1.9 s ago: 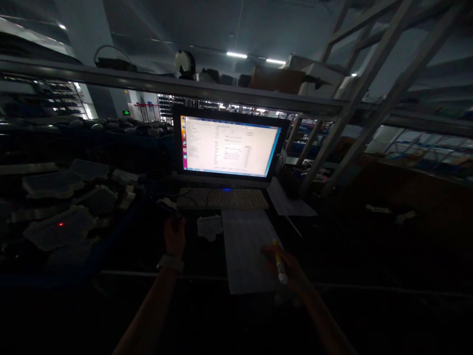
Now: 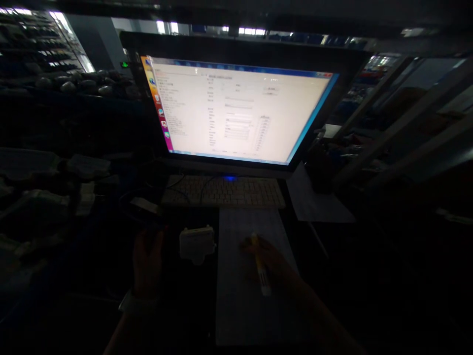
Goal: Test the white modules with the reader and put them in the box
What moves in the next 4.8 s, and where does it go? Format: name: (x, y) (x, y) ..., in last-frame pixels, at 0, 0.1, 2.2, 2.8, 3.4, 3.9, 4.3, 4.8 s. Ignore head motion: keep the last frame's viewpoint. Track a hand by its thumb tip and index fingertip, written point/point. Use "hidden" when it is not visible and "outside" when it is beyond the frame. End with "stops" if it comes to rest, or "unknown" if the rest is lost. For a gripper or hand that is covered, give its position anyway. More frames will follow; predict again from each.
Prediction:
yellow marker pen: (260, 265) (259, 271) (270, 230) (254, 308) (265, 333) (297, 213) (268, 209) (268, 209)
left hand: (162, 233)/(154, 229) (163, 233)/(155, 230) (160, 233)/(151, 230) (161, 232)/(154, 229) (162, 233)/(154, 230) (161, 233)/(155, 230) (162, 241)/(161, 235) (160, 246)/(163, 236)
right hand: (246, 276)/(241, 251) (245, 282)/(238, 256) (260, 236)/(256, 216) (248, 319)/(236, 295) (259, 352)/(248, 348) (289, 205)/(271, 203) (255, 204)/(252, 208) (253, 207)/(250, 209)

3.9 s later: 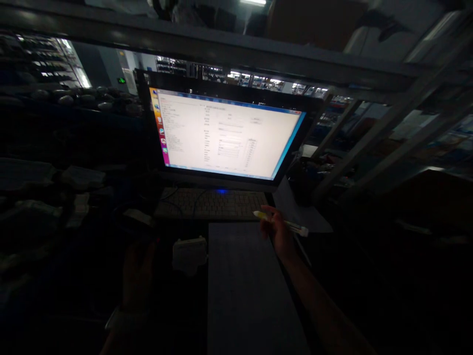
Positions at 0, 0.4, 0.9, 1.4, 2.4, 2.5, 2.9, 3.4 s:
yellow marker pen: (281, 223) (256, 219) (256, 220) (254, 221) (248, 220) (248, 220) (256, 219) (264, 246)
left hand: (154, 244)/(147, 242) (154, 253)/(152, 247) (151, 258)/(154, 249) (153, 244)/(147, 242) stops
right hand: (274, 215)/(259, 214) (245, 216)/(242, 219) (243, 218)/(241, 220) (241, 216)/(244, 220) (235, 219)/(240, 224) (236, 219)/(240, 224) (245, 213)/(247, 220) (256, 237)/(257, 230)

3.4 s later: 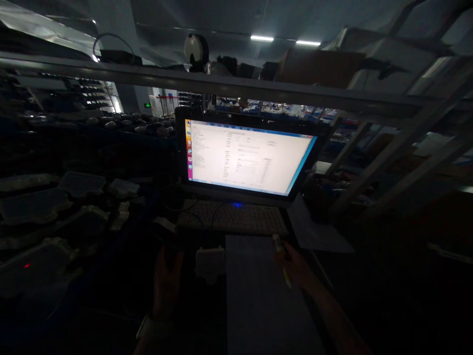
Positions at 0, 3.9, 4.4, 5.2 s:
yellow marker pen: (282, 261) (265, 278) stops
white plastic module: hidden (317, 251) (209, 267) (210, 266)
left hand: (180, 252)/(168, 243) (212, 304)/(218, 285) (202, 290)/(205, 271) (204, 282)/(211, 266)
right hand: (273, 252)/(274, 245) (303, 272)/(303, 242) (228, 281)/(219, 244) (298, 263)/(294, 271)

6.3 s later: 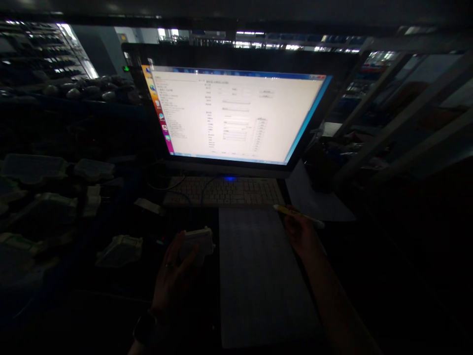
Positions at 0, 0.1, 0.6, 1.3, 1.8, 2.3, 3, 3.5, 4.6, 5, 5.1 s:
yellow marker pen: (297, 216) (291, 213) (296, 206) (298, 214) (292, 215) (282, 210) (302, 215) (289, 219) stops
left hand: (193, 262)/(198, 247) (193, 262)/(199, 247) (194, 261)/(198, 246) (194, 261)/(199, 246) (194, 261)/(199, 246) (194, 261)/(199, 246) (194, 261)/(199, 246) (195, 261)/(199, 246) (159, 265)/(157, 255) (163, 246)/(162, 249) (166, 239)/(162, 246)
right hand: (295, 213)/(288, 209) (302, 212)/(288, 207) (316, 210)/(301, 205) (320, 212)/(304, 213) (322, 211)/(298, 204) (334, 215)/(296, 201) (332, 215)/(294, 203) (288, 210)/(281, 213) (281, 212)/(280, 217) stops

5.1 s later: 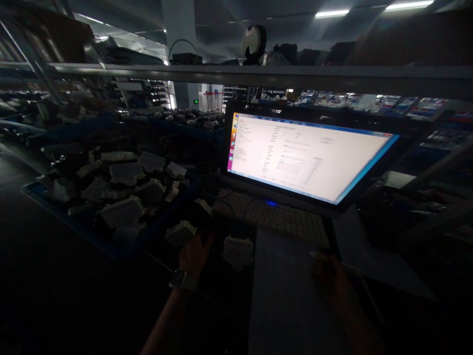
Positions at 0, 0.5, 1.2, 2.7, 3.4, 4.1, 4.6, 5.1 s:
yellow marker pen: (333, 261) (332, 261) (337, 261) (431, 329) (434, 330) (439, 334) hidden hidden
reader with blue cable: hidden (203, 230) (227, 235) (228, 236) stops
left hand: (211, 236)/(205, 241) (216, 229)/(211, 231) (233, 242)/(230, 234) (230, 244)/(227, 234) stops
right hand: (326, 252)/(324, 257) (324, 251)/(323, 255) (336, 252)/(332, 254) (424, 334)/(414, 308) (418, 324)/(419, 307) (421, 325)/(419, 311) unknown

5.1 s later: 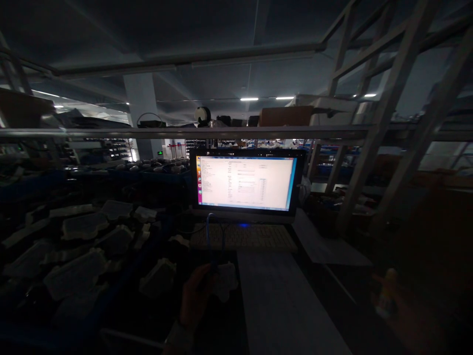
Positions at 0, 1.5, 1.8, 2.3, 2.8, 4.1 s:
yellow marker pen: hidden (398, 299) (352, 280) (300, 299) (303, 300) (292, 325)
reader with blue cable: (213, 268) (212, 267) (214, 269) (215, 268) (197, 262) (192, 265)
left hand: (214, 276)/(212, 267) (217, 275)/(214, 267) (217, 275)/(215, 266) (217, 275)/(215, 267) (204, 267)/(198, 260) (200, 264)/(193, 259)

